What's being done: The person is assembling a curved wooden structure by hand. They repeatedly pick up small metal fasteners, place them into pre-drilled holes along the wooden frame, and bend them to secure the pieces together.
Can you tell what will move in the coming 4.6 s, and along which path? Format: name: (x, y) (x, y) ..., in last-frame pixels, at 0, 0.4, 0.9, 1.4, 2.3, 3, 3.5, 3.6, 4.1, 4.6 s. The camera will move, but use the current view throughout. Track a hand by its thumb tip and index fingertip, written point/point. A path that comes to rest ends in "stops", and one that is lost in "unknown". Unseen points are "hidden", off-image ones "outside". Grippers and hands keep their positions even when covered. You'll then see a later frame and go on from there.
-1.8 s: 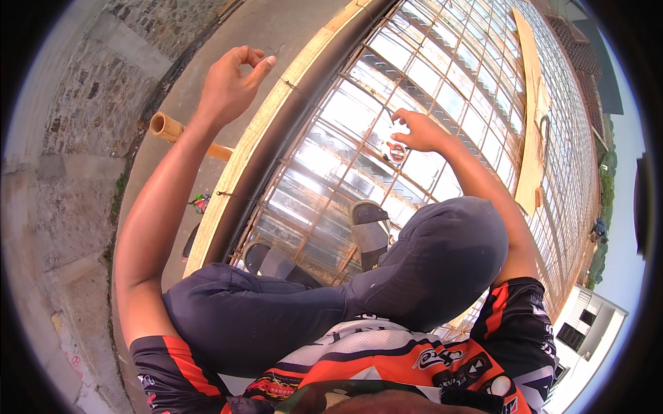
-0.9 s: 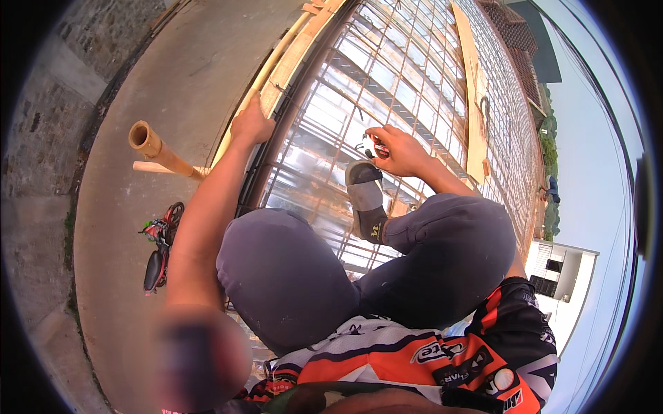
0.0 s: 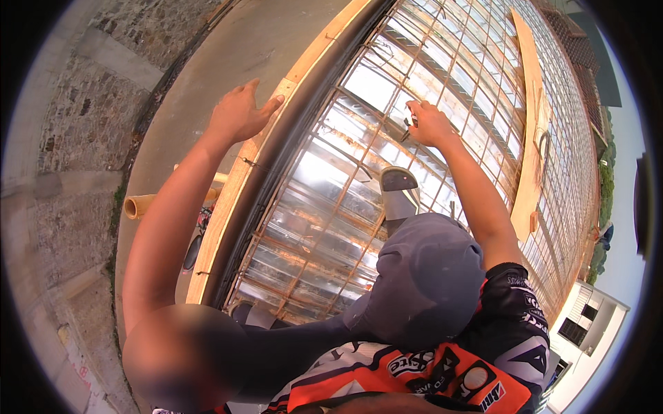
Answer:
left hand: (283, 99)/(251, 78) (336, 47)/(306, 35) (330, 51)/(306, 46) (330, 50)/(305, 45) (349, 77)/(332, 79) (353, 72)/(349, 74) (348, 64)/(339, 60) (343, 58)/(330, 43) (327, 56)/(305, 37) (322, 54)/(301, 40)
right hand: (412, 129)/(409, 109) (369, 77)/(364, 71) (372, 86)/(367, 83) (374, 82)/(372, 83) (383, 76)/(380, 78) (380, 70)/(379, 72) (373, 59)/(374, 61) (374, 60)/(373, 61) (377, 58)/(373, 60) (376, 51)/(370, 48)

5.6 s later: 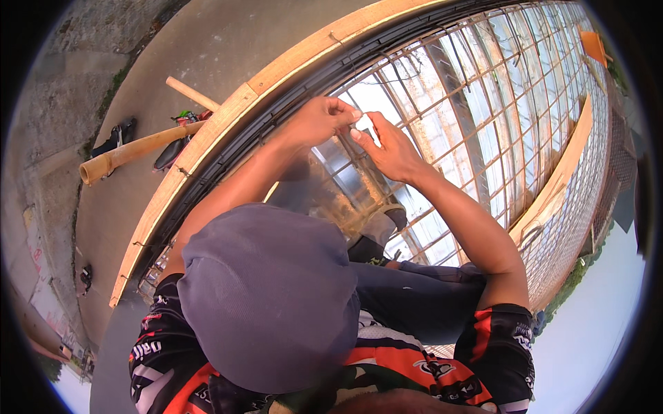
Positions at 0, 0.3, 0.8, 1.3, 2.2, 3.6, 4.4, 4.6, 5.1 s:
red and white tape measure: (371, 135) (410, 180) (393, 146) (391, 143) (391, 141) (403, 156) stops
left hand: (359, 111)/(355, 116) (330, 79)/(332, 91) (331, 83)/(330, 86) (335, 85)/(327, 76) (349, 87)/(345, 76) (321, 60)/(309, 28) (331, 54)/(316, 26) (343, 42)/(329, 7) (453, 0)/outside
right hand: (357, 137)/(369, 121) (396, 165)/(397, 165) (386, 137)/(388, 143) (389, 135)/(387, 136) (387, 135)/(386, 134) outside (378, 62)/(384, 46) (373, 104)/(375, 85) (377, 109)/(370, 100)

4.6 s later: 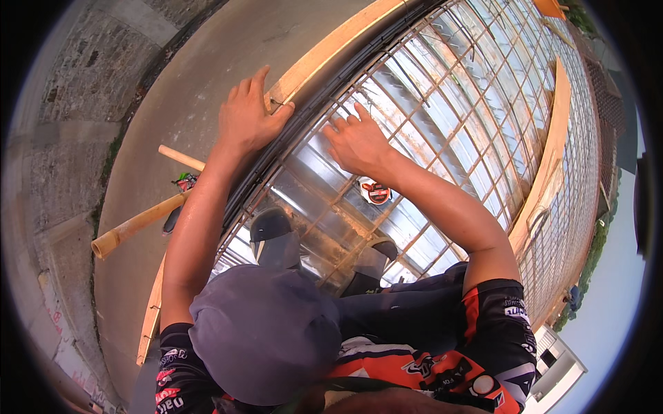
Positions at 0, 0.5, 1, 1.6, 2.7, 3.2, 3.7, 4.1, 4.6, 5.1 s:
small wooden block: (495, 297) (495, 297) (495, 297) (495, 297) (495, 297) (495, 297) (478, 279) (486, 243) (490, 122) (394, 31)
left hand: (290, 101)/(270, 69) (388, 20)/outside (379, 19)/outside (378, 34)/(383, 12) (206, 130)/(175, 105) (201, 112)/(190, 99) (150, 149)/(134, 137) (206, 146)/(193, 132) (243, 136)/(213, 112) (254, 145)/(229, 128)
right hand: (336, 150)/(334, 131) (340, 154)/(332, 146) (331, 156)/(324, 153) (346, 157)/(337, 150) (497, 259)/(502, 263) (494, 279)/(497, 292) (476, 280)/(474, 286) (501, 266)/(506, 275) (475, 128)/(485, 102) (385, 43)/(400, 21)

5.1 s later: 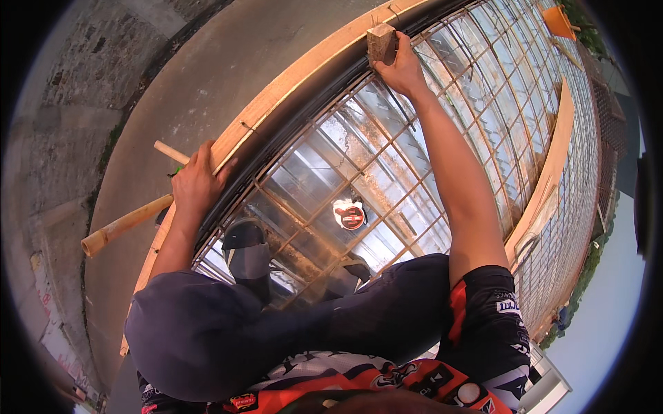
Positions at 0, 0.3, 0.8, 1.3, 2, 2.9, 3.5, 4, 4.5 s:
small wooden block: (381, 46) (378, 41) (386, 41) (395, 36) (433, 16) (437, 16) (430, 17) (369, 162) (390, 184)
left hand: (231, 162)/(209, 144) (231, 162)/(208, 143) (234, 162)/(210, 144) (229, 162)/(207, 143) (230, 171)/(210, 148) (228, 173)/(209, 149) (232, 169)/(209, 147) (207, 152)/(202, 146) (204, 147)/(199, 141)
right hand: (374, 58)/(393, 34) (370, 54)/(392, 33) (377, 51)/(398, 28) (390, 47)/(411, 25) (425, 18)/(452, 20) (429, 23)/(444, 12) (430, 31)/(442, 15) (377, 175)/(375, 149) (388, 192)/(394, 170)

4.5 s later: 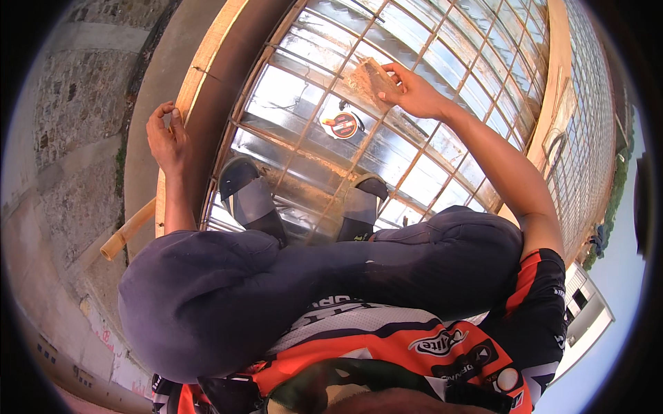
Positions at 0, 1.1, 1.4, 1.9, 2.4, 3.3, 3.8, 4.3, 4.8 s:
small wooden block: (376, 83) (399, 75) stops
short dark metal rod: hidden (310, 5) outside outside outside outside outside stops
left hand: (175, 108)/(170, 106) (178, 107)/(173, 106) (185, 110)/(180, 109) (186, 110)/(181, 110) (206, 105)/(179, 102) (212, 107)/(187, 102) stops
right hand: (379, 94)/(380, 72) (308, 7)/(310, 2) outside outside outside outside outside outside outside

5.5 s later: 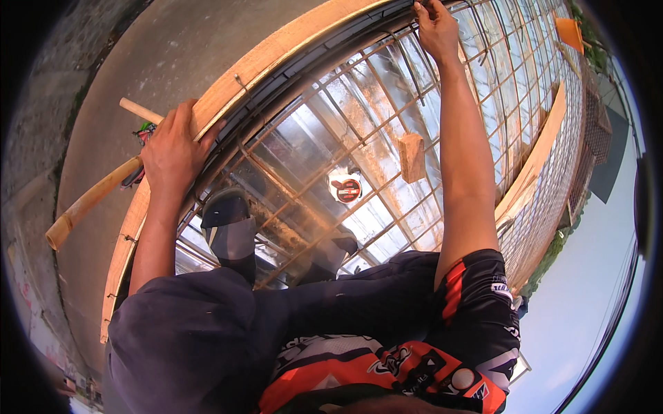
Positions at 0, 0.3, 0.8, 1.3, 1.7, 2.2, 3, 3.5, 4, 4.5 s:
short dark metal rod: (418, 5) (411, 5) (412, 2) (409, 1) outside (404, 1) outside hidden hidden hidden
left hand: (220, 123)/(191, 101) (219, 123)/(191, 104) (219, 125)/(190, 104) (349, 21)/outside (379, 8)/outside outside outside (295, 195)/(295, 194) (279, 156)/(278, 151) (259, 141)/(250, 123)
right hand: (417, 5)/(421, 3) (411, 7)/outside (406, 7)/outside (406, 9)/(410, 4) (398, 6)/(402, 1) (403, 4)/(406, 1) (404, 6)/outside (352, 187)/(354, 168) (309, 185)/(308, 160) (315, 161)/(314, 159)

